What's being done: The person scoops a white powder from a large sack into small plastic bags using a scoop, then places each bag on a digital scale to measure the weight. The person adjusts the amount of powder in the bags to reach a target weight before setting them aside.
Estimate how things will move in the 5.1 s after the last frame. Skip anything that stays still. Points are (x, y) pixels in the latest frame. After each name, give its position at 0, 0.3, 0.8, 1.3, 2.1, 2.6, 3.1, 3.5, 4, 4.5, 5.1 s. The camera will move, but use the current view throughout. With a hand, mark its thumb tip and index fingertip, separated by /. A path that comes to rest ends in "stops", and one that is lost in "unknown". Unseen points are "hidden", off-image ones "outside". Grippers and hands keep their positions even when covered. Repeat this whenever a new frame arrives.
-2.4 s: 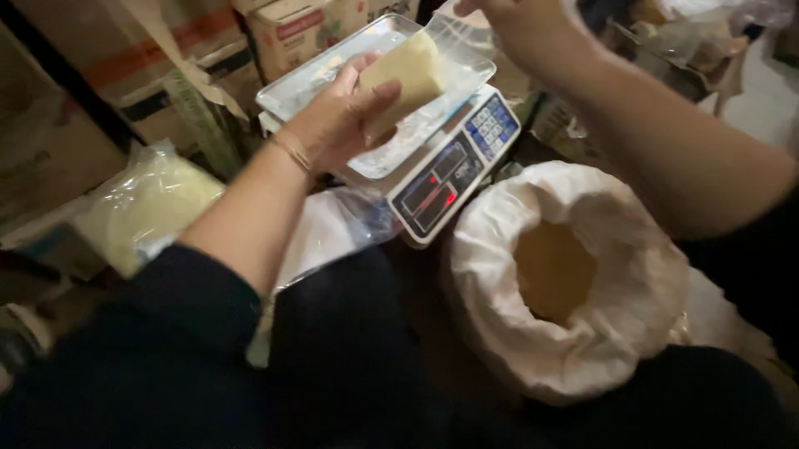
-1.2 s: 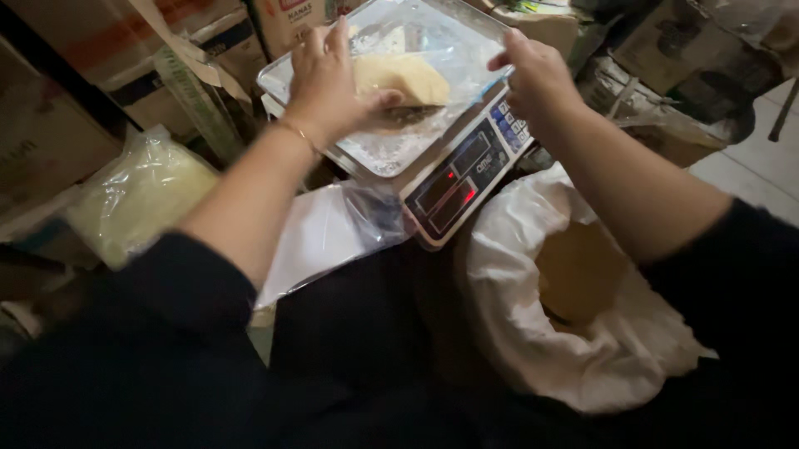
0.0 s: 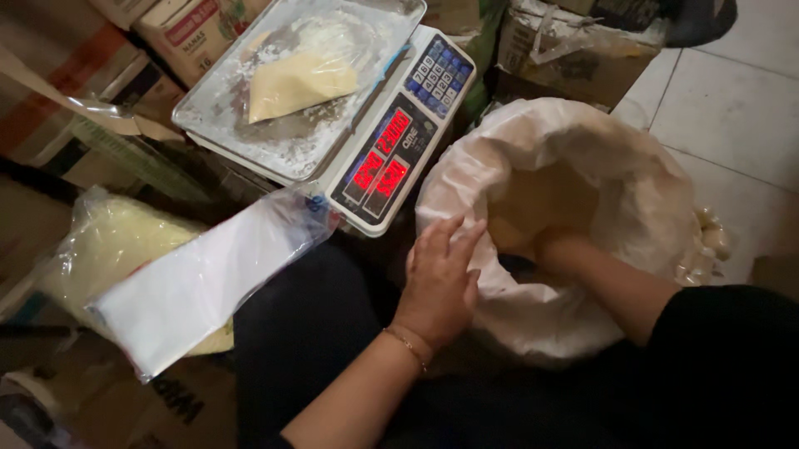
blue plastic scoop: (518, 264) (519, 260) (520, 263) (521, 245) (523, 218) (559, 209) (521, 91) (429, 35) (384, 43) (393, 34) (452, 30)
left hand: (475, 277)/(480, 224) (479, 271)/(479, 224) (470, 258)/(471, 214) (469, 255)/(473, 214) (464, 252)/(466, 209) (465, 245)/(468, 211) (458, 239)/(456, 210) (458, 237)/(455, 208) (456, 233)/(449, 206) (457, 233)/(454, 207) (463, 235)/(460, 210)
right hand: (530, 260)/(533, 251) (524, 264)/(530, 258) (533, 273)/(536, 268) (519, 278)/(526, 278) (542, 238)/(551, 250) (602, 235)/(594, 248) (582, 113)/(576, 132) (476, 43)/(473, 54) (428, 25)/(438, 26) (438, 19)/(450, 26) (504, 26)/(509, 30)

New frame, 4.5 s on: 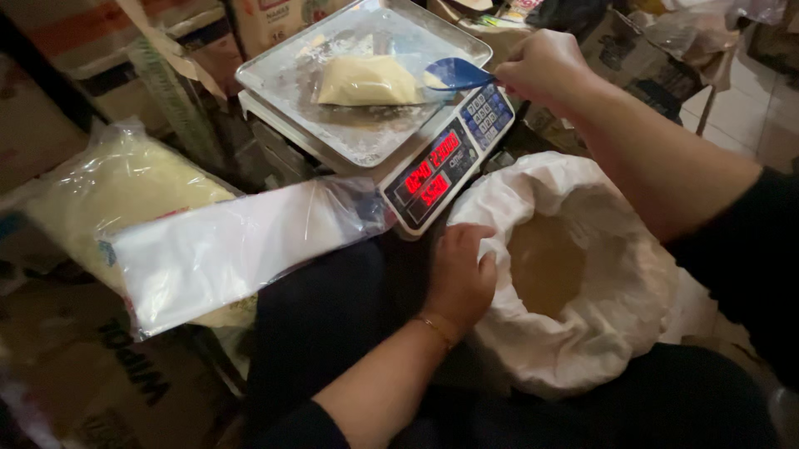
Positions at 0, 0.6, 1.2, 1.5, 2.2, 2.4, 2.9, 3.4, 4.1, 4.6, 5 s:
small clear bag of pale powder: (366, 81) (366, 81) (366, 81) (366, 81) (366, 81) (366, 81) (366, 81) (366, 81) (366, 81) (362, 77) (346, 69)
blue plastic scoop: (458, 75) (510, 85) (503, 92) (490, 84) (458, 76) (455, 67) (591, 160) (517, 288) hidden hidden hidden
left hand: (490, 254)/(493, 230) (492, 258)/(492, 236) (494, 260)/(495, 237) (493, 256)/(493, 234) (491, 253)/(495, 230) (490, 256)/(494, 230) (492, 256)/(496, 234) (492, 264)/(498, 246) (506, 254)/(514, 225) (448, 97)/(452, 94) (423, 96)/(429, 91)
right hand: (501, 73)/(508, 81) (556, 93)/(556, 98) (548, 101)/(550, 110) (536, 92)/(535, 97) (499, 70)/(498, 66) (495, 70)/(500, 66) (647, 170)/(642, 186) (540, 290)/(534, 281) (509, 276)/(506, 271) (519, 276)/(525, 282) (510, 267)/(513, 272)

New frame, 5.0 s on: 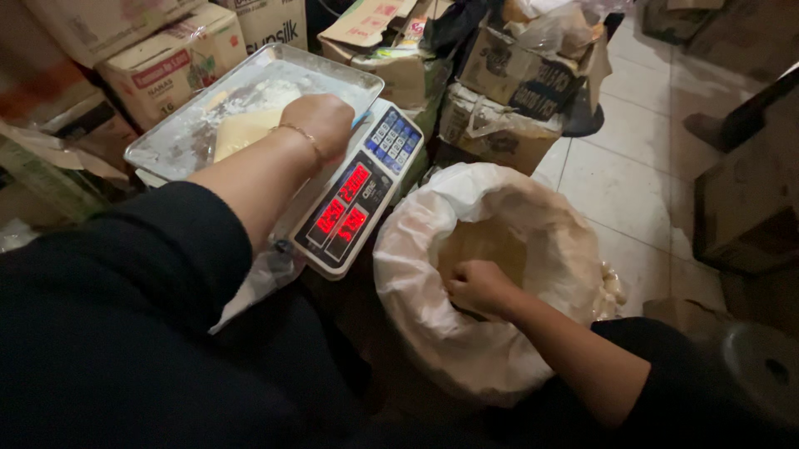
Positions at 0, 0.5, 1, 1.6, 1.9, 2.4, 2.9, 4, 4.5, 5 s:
small clear bag of pale powder: (250, 130) (339, 68) (460, 253) (468, 290) (474, 274) (466, 304) (466, 319) (484, 299) (503, 283) (485, 286)
left hand: (327, 142)/(334, 136) outside (476, 194)/(460, 186) (487, 269)/(460, 259) (487, 251)/(460, 240) (502, 254)/(492, 221) (510, 289)/(508, 277) (524, 252)/(527, 269) (500, 279)/(498, 280) (515, 250)/(516, 257)
right hand: (452, 285)/(457, 289) (460, 174)/(461, 167) (511, 249)/(514, 228) (515, 262)/(526, 253) (519, 246)/(522, 217) (468, 275)/(453, 253) (480, 276)/(502, 264) (476, 272)/(471, 255) (453, 280)/(446, 280) (476, 252)/(473, 239)

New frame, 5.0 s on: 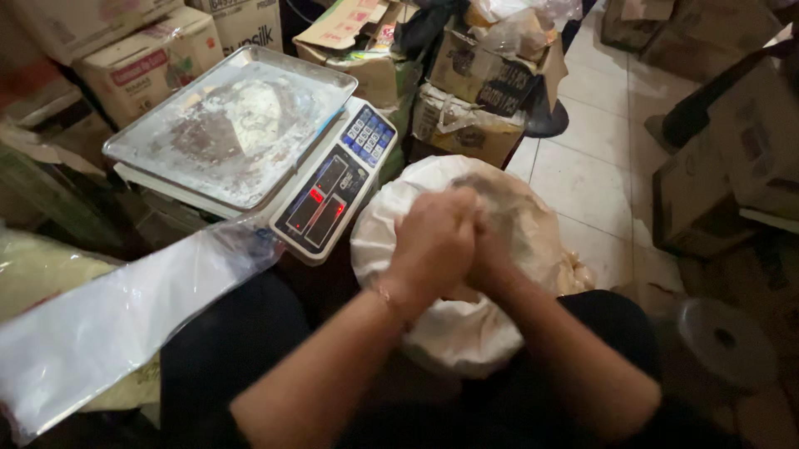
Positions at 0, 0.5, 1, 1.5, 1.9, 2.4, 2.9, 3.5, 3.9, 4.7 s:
small clear bag of pale powder: (447, 258) (426, 260) (417, 271) (403, 283) (406, 244) (540, 193) (431, 261) (422, 291) (425, 299) (426, 301)
left hand: (468, 216)/(470, 224) (451, 238)/(457, 226) (447, 227)/(449, 241) (434, 235)/(433, 246) (429, 216)/(423, 209) (505, 136)/(517, 134) (424, 206)/(430, 210) (416, 243)/(414, 242) (426, 251)/(423, 247) (436, 259)/(429, 247)
right hand: (437, 226)/(434, 216) (437, 213)/(431, 222) (460, 194)/(454, 206) (447, 234)/(457, 240) (466, 216)/(467, 234) (499, 153)/(484, 168) (446, 215)/(451, 215) (422, 251)/(423, 240) (431, 256)/(431, 244) (439, 264)/(436, 257)

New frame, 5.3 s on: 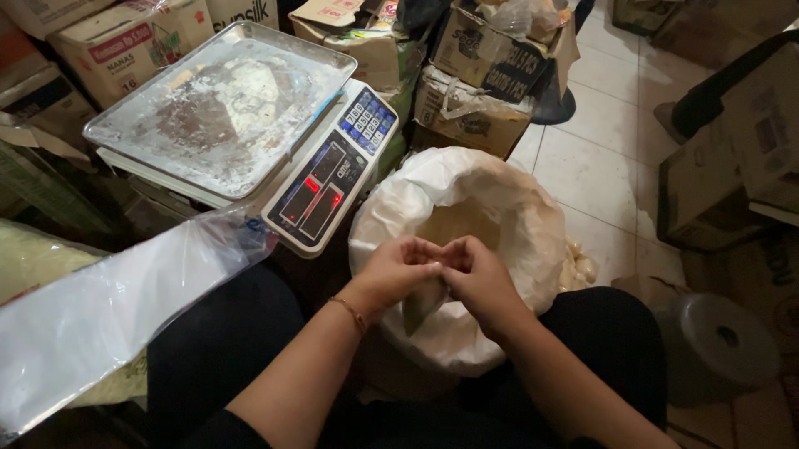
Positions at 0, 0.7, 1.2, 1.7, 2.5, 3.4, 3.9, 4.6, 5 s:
small clear bag of pale powder: (424, 302) (425, 298) (430, 295) (448, 281) (455, 268) (459, 266) (613, 207) (573, 276) (573, 280)
left hand: (440, 268)/(441, 255) (432, 253)/(418, 242) (440, 258)/(450, 267) (446, 261)/(450, 262) (455, 251)/(460, 250) (432, 206)/(454, 204) (427, 254)/(441, 257) (423, 272)/(436, 272) (422, 272)/(436, 270)
right hand: (439, 267)/(442, 259) (436, 260)/(439, 262) (452, 251)/(465, 247) (459, 242)/(470, 236) (453, 231)/(452, 247) (470, 254)/(445, 256) (629, 205)/(624, 216) (586, 277)/(588, 287) (586, 286)/(588, 290)

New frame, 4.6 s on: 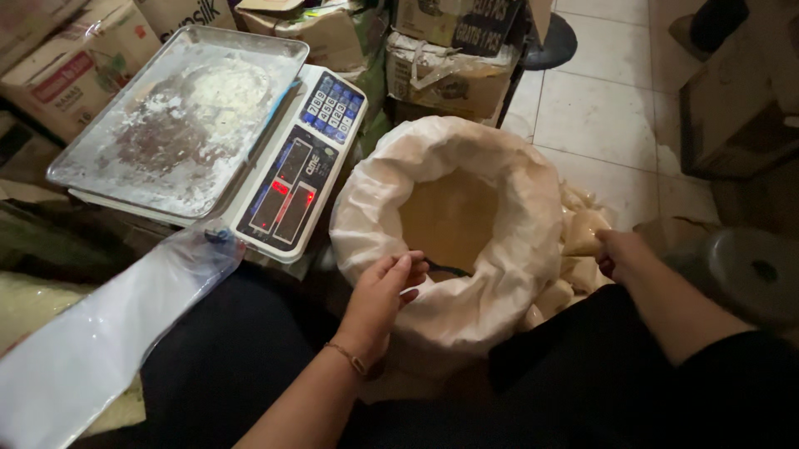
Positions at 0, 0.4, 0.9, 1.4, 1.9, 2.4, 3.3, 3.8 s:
empty clear plastic bag: hidden hidden hidden hidden hidden hidden (206, 262) (220, 245)
left hand: (405, 260)/(422, 257) (404, 259)/(421, 255) (390, 256)/(407, 251) (374, 260)/(388, 252) (370, 263)/(381, 261) (377, 260)/(386, 257) (375, 254)/(384, 251) (368, 253)/(376, 250)
right hand: (597, 231)/(600, 241) (599, 240)/(601, 244) (596, 229)/(603, 217) (441, 203)/(434, 180) (257, 231)/(232, 235) (202, 281)/(238, 262) (218, 249)/(223, 251) (226, 200)/(240, 212)

